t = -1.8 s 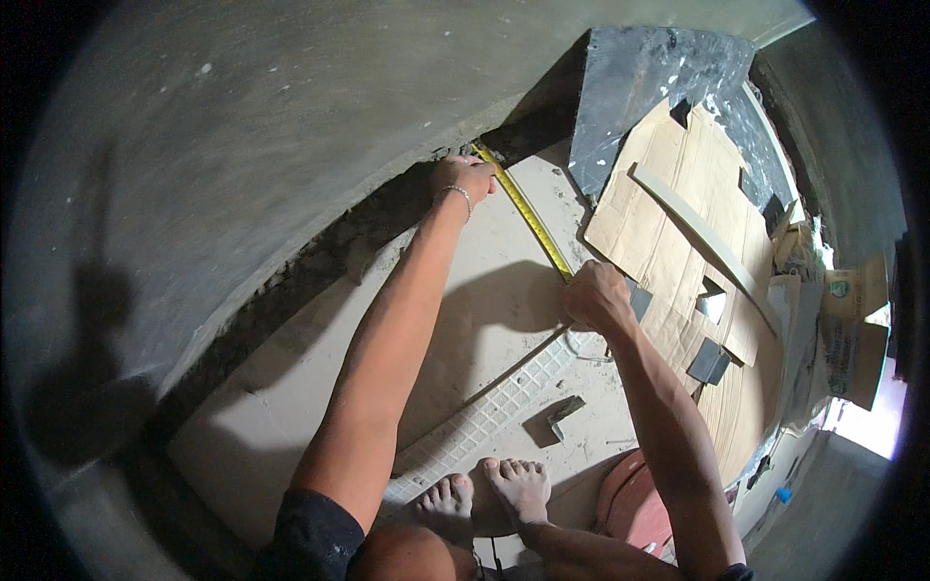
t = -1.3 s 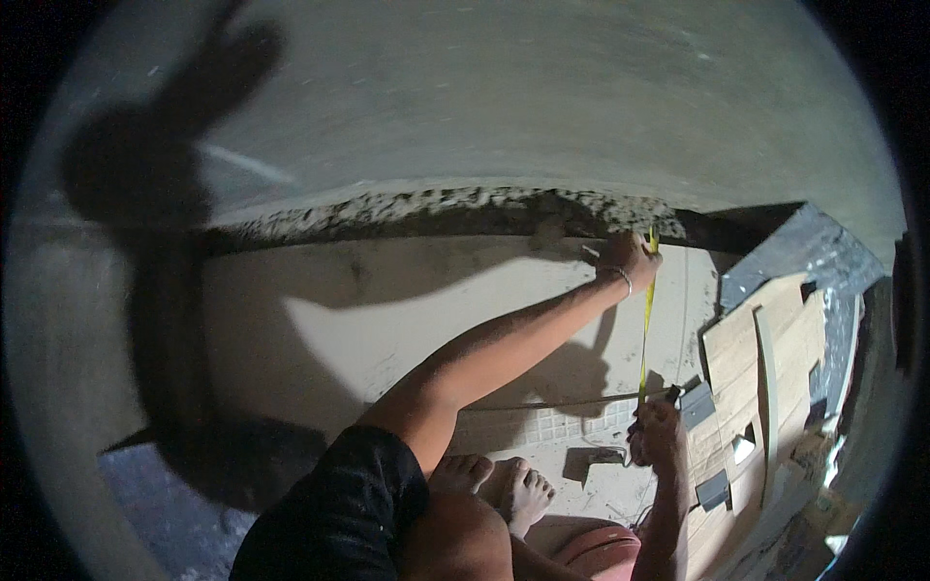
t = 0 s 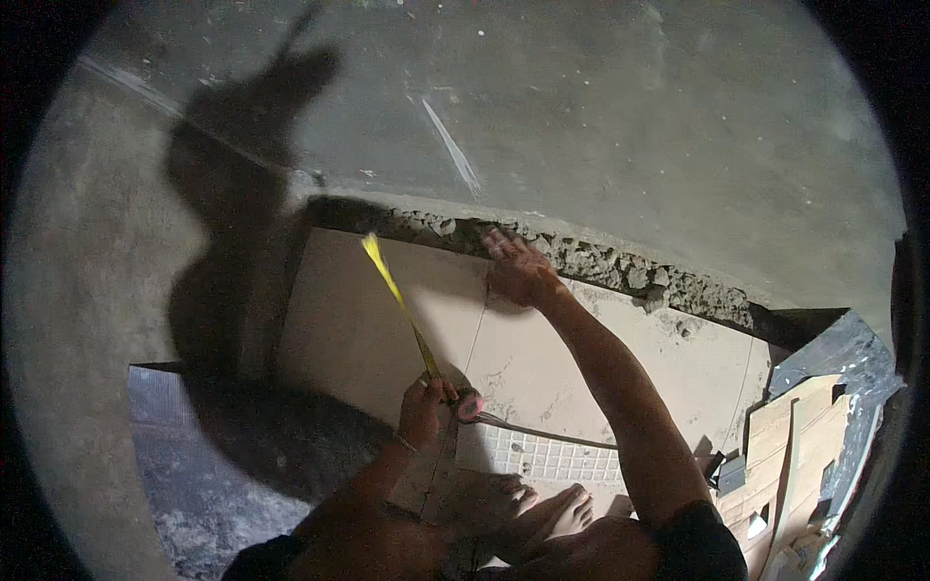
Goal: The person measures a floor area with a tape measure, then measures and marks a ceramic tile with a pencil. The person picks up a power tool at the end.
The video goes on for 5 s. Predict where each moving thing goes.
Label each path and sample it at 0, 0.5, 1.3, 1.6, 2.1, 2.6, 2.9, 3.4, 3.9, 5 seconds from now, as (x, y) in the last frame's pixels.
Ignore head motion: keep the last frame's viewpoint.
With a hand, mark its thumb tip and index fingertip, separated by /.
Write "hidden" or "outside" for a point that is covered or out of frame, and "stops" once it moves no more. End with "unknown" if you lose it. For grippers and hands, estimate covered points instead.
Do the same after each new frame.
tape measure with yellow blade: (464, 404) (460, 404) (465, 405) (460, 398) (448, 410) (446, 414) (464, 398) (473, 398) (471, 400) (465, 406)
left hand: (430, 374)/(440, 384) (445, 364)/(456, 378) (464, 360)/(472, 375) (456, 360)/(462, 380) (446, 366)/(450, 384) (446, 366)/(449, 384) (465, 354)/(469, 374) stops
right hand: (488, 274)/(490, 238) (515, 263)/(504, 244) (519, 253)/(500, 228) (525, 248)/(510, 217) (525, 254)/(526, 250) (536, 262)/(532, 249) (572, 263)/(578, 257) (507, 273)/(514, 271) (508, 274)/(511, 268) (501, 281)/(504, 277)

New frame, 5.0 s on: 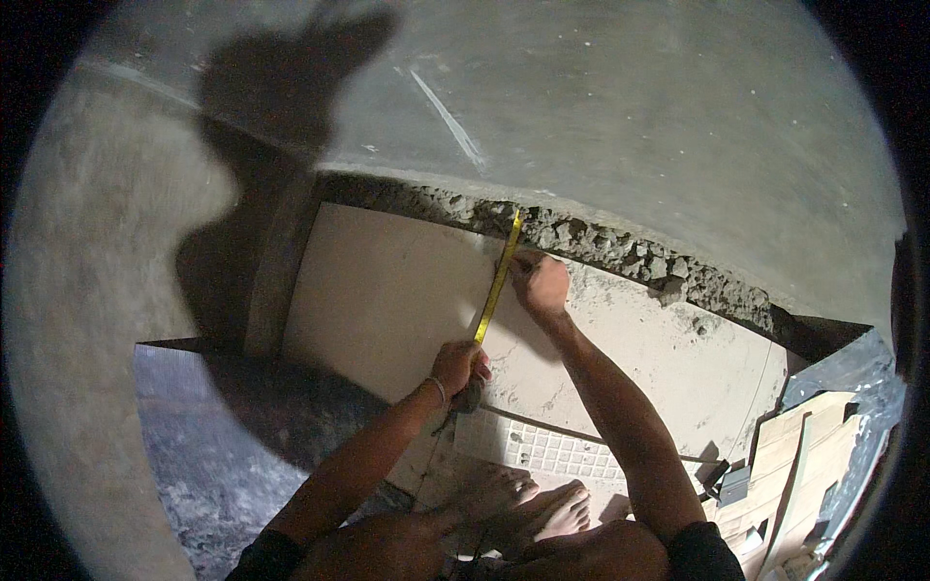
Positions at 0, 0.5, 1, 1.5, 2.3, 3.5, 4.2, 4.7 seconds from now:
tape measure with yellow blade: (468, 392) (462, 389) (451, 379) (446, 371) (458, 434) (471, 424) hidden hidden
dark paint-splattered tile: (846, 369) (846, 369) (846, 369) (846, 369) (851, 426) (851, 385) (859, 366) (859, 366)
left hand: (477, 341)/(481, 361) (468, 341)/(472, 358) (460, 335)/(461, 349) (454, 330)/(460, 340) (467, 387)/(467, 404) (489, 406)/(482, 425) unknown
right hand: (513, 265)/(516, 261) (500, 270)/(518, 272) (664, 296)/(676, 282) (757, 327)/(773, 322) (778, 422)/(787, 410) (757, 389)/(762, 385) unknown

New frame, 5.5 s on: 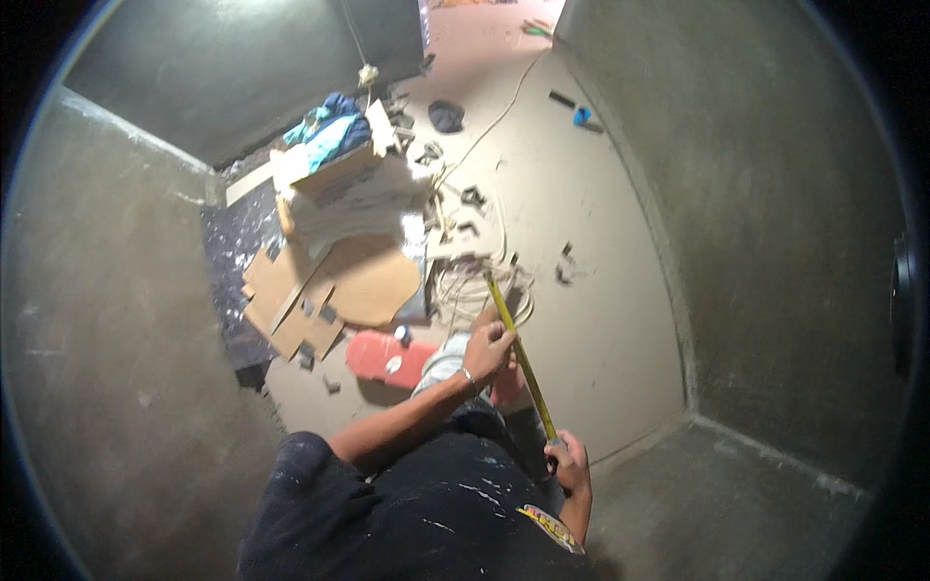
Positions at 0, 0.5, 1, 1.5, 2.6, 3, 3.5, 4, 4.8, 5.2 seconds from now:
tape measure with yellow blade: (555, 453) (668, 296) (634, 91) outside outside outside outside outside outside outside
blue angle grinder with yellow disc: hidden hidden hidden hidden (635, 10) (635, 10) (635, 10) (635, 10) (649, 31) (649, 33)
left hand: (510, 332)/(511, 340) (603, 166)/(603, 181) (534, 47)/(540, 55) outside outside outside outside outside outside outside
right hand: (546, 451)/(545, 449) (662, 309)/(655, 307) (634, 102)/(631, 107) outside outside outside outside outside/(626, 3) (642, 33)/(646, 37) (641, 35)/(645, 40)

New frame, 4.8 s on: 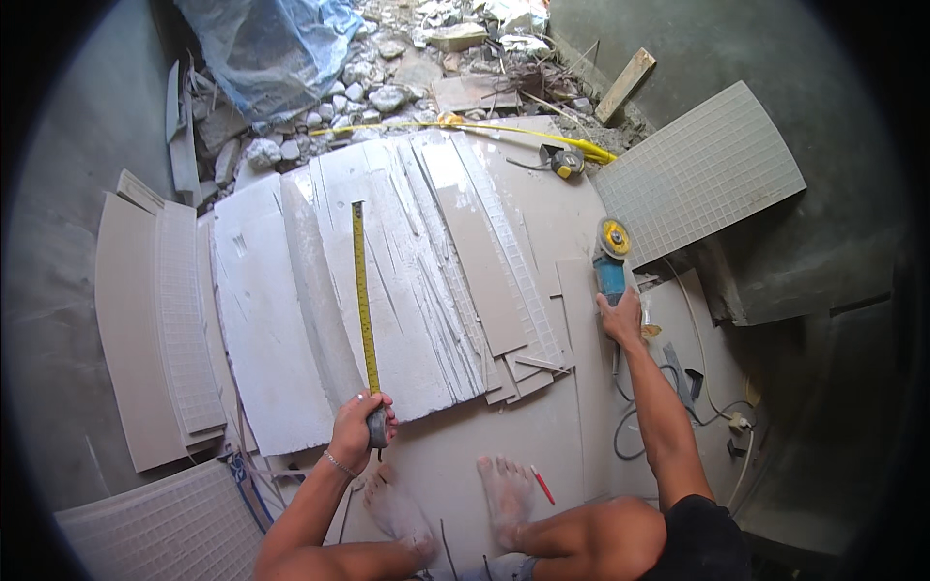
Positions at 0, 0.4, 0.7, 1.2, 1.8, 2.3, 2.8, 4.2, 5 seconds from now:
tape measure with yellow blade: (376, 426) (375, 444) (376, 452) (380, 455) (395, 455) (398, 456) (400, 454) (349, 249) (359, 304)
beige tile offcut: (474, 250) (474, 250) (468, 247) (524, 243) (557, 245) (553, 260) stops
long beige tile strip with grid back: hidden hidden hidden (478, 249) (478, 249) (475, 247) (496, 246) (412, 327) (413, 275)
left hand: (377, 395)/(385, 403) (373, 415)/(380, 421) (374, 425)/(381, 430) (377, 427)/(383, 433) (395, 429)/(400, 433) (398, 429)/(402, 433) (401, 426)/(405, 431) (360, 307)/(365, 262) (369, 307)/(378, 308)
right hand: (599, 295)/(623, 292) (597, 295)/(624, 293) (472, 308)/(508, 281) (522, 296)/(558, 278) (554, 308)/(581, 291) (490, 329)/(525, 302) (516, 315)/(544, 289) (589, 388)/(528, 379) (472, 298)/(440, 287)

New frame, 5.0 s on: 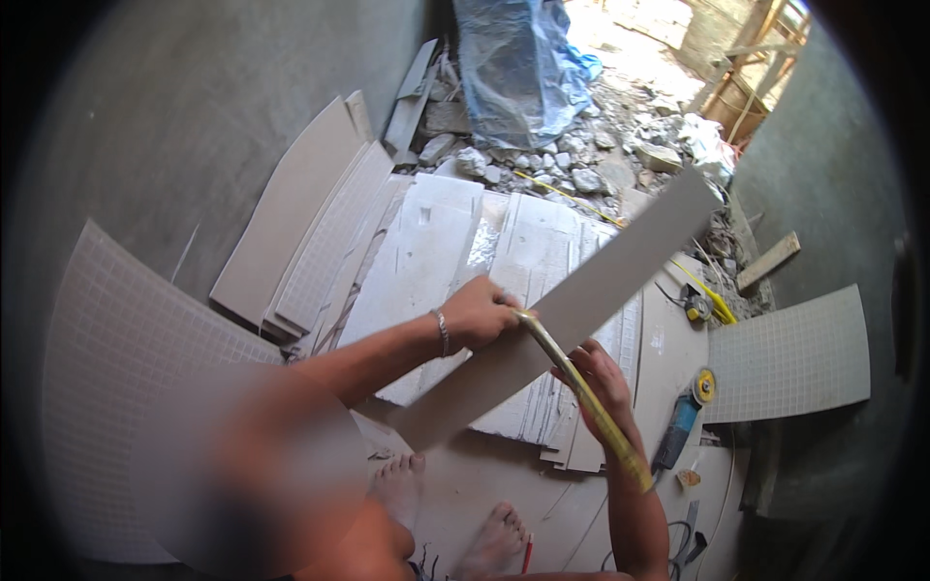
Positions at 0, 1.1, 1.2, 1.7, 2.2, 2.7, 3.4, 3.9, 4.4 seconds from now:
tape measure with yellow blade: (511, 312) (392, 447) (390, 452) (375, 461) (364, 455) (367, 452) (523, 486) (617, 483) (627, 469)
long beige tile strip with grid back: (564, 317) (521, 365) stops
left hand: (518, 319)/(522, 325) (417, 436)/(404, 450) (412, 440)/(400, 453) (383, 464)/(367, 472) (373, 459)/(357, 468) (375, 458)/(359, 467) (517, 464)/(519, 463) (453, 457)/(466, 446) (476, 473)/(470, 471)
right hand: (595, 357)/(573, 339) (550, 340)/(550, 343) (556, 347)/(553, 350) (531, 472)/(535, 469) (520, 475)/(525, 476) (526, 473)/(527, 475) (503, 486)/(513, 463) (608, 486)/(614, 496) (627, 475)/(630, 475)

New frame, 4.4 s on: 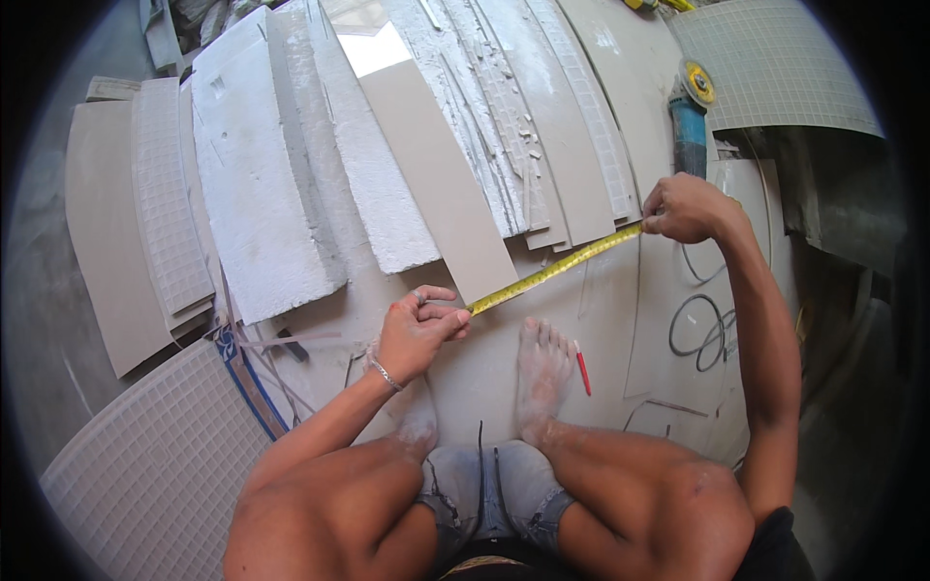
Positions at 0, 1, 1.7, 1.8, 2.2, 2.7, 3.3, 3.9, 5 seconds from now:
tape measure with yellow blade: (654, 221) (651, 187) (647, 186) (647, 186) (644, 186) (652, 201) (651, 198) stops
red marking pencil: (583, 370) (583, 370) (595, 336) (607, 330) (575, 293) (578, 298) (579, 297) (581, 294) (575, 306)
right hand: (655, 227)/(659, 225) (651, 197)/(659, 158) (593, 345)/(597, 342) (601, 316)/(603, 316) (557, 254)/(560, 256) (559, 263)/(564, 268) (556, 264)/(561, 268) (559, 262)/(564, 266) (556, 310)/(560, 301)

